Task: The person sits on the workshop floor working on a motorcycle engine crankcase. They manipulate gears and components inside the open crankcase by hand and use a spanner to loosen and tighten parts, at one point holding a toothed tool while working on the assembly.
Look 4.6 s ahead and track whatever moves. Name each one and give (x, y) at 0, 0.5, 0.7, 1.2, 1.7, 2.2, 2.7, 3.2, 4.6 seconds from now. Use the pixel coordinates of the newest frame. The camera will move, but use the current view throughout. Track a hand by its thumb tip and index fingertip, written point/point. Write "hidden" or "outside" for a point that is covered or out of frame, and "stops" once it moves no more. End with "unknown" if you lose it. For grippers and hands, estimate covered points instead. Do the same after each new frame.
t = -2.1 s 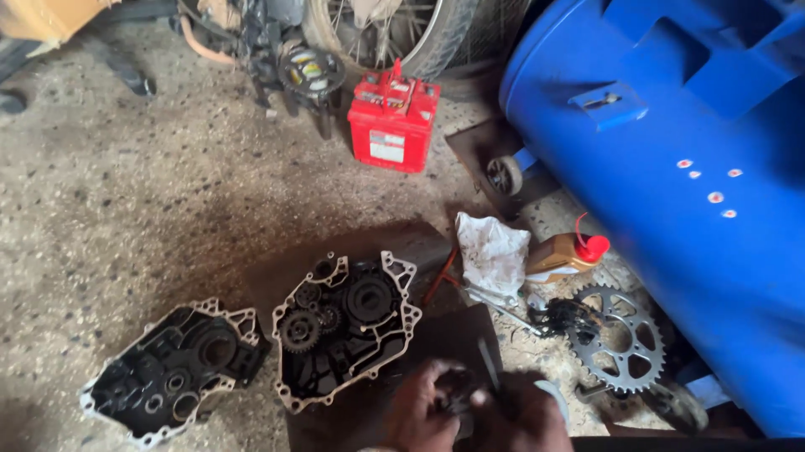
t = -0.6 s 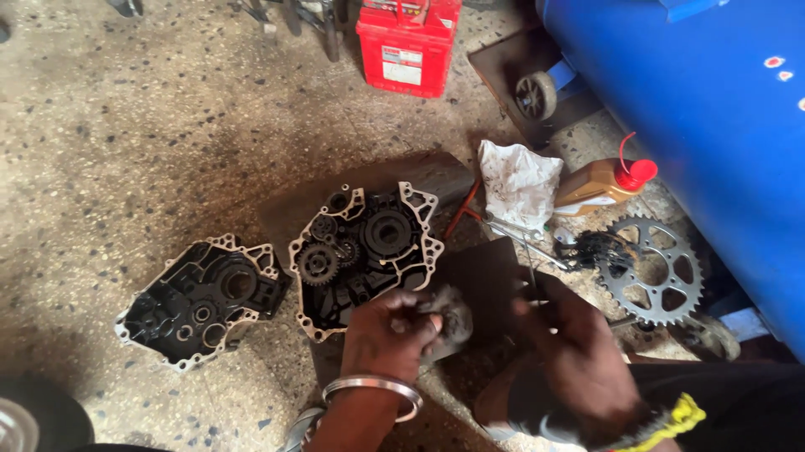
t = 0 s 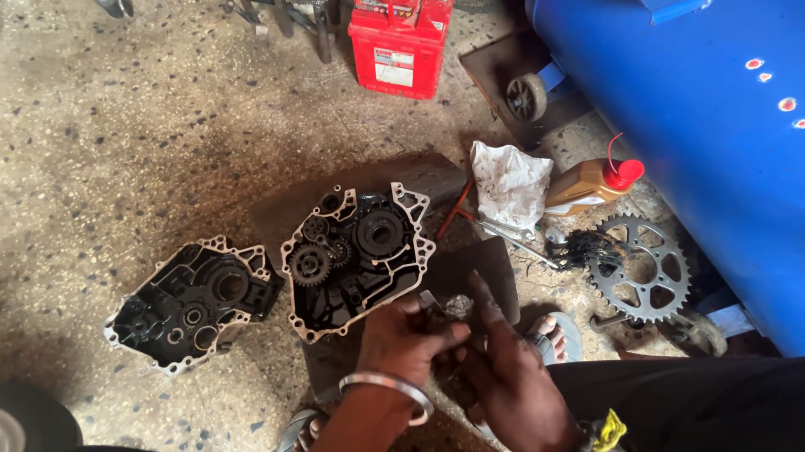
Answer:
flat metal scraper blade: (443, 321) (452, 348) (466, 334) (525, 329) (468, 334) (505, 327) (504, 341) (523, 276) (420, 282)
dirty grey rag: (455, 321) (419, 320) (451, 334) (468, 354) (435, 328) (473, 352) (467, 358) hidden hidden
left hand: (465, 329)/(457, 308) (433, 308)/(424, 296) (463, 334)/(453, 322) (490, 372)/(484, 360) (453, 319)/(450, 314) (485, 339)/(464, 334) (472, 352)/(446, 333) (250, 274)/(268, 274) (331, 270)/(328, 258)
right hand: (466, 352)/(477, 274) (469, 368)/(478, 290) (473, 371)/(475, 314) (565, 319)/(551, 320) (474, 368)/(483, 301) (505, 345)/(510, 300) (499, 334)/(521, 278) (523, 274)/(520, 283) (417, 278)/(422, 275)

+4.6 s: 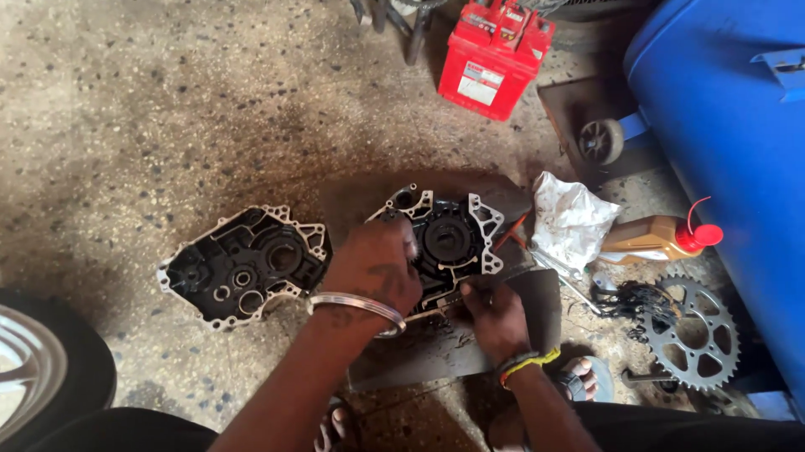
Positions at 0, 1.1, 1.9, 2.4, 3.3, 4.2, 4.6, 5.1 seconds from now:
flat metal scraper blade: (465, 294) (517, 273) (513, 275) (496, 273) (518, 264) (508, 270) stops
left hand: (405, 267)/(404, 255) (387, 206)/(367, 204) (404, 216)/(375, 211) (403, 214)/(378, 208) (403, 212)/(379, 205) (335, 263)/(319, 255) (328, 300)/(325, 291) (330, 297)/(325, 284)
right hand: (464, 289)/(467, 287) (472, 282)/(485, 277) (475, 279)/(487, 274) (475, 278)/(489, 271) (477, 275)/(493, 267) (475, 292)/(481, 277) (480, 289)/(491, 273) (469, 285)/(482, 277)

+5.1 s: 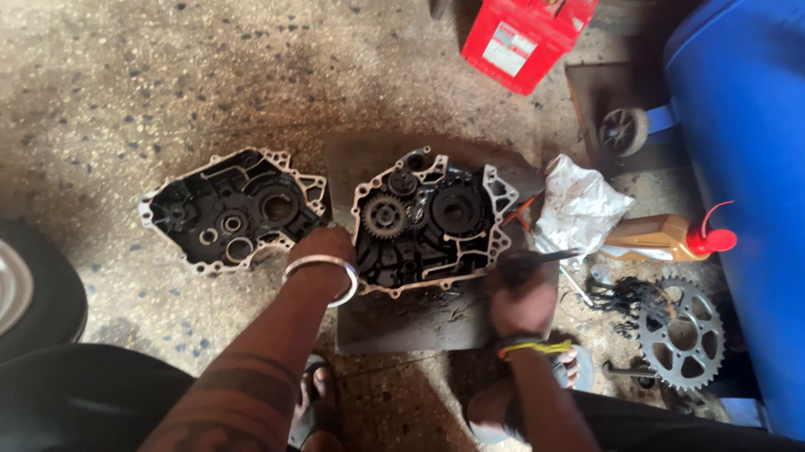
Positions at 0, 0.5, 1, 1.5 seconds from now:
flat metal scraper blade: (536, 260) (512, 269) (496, 273) (510, 267)
right hand: (486, 269)/(500, 263) (476, 278)/(494, 272) (473, 278)/(487, 271) (471, 273)/(483, 271)

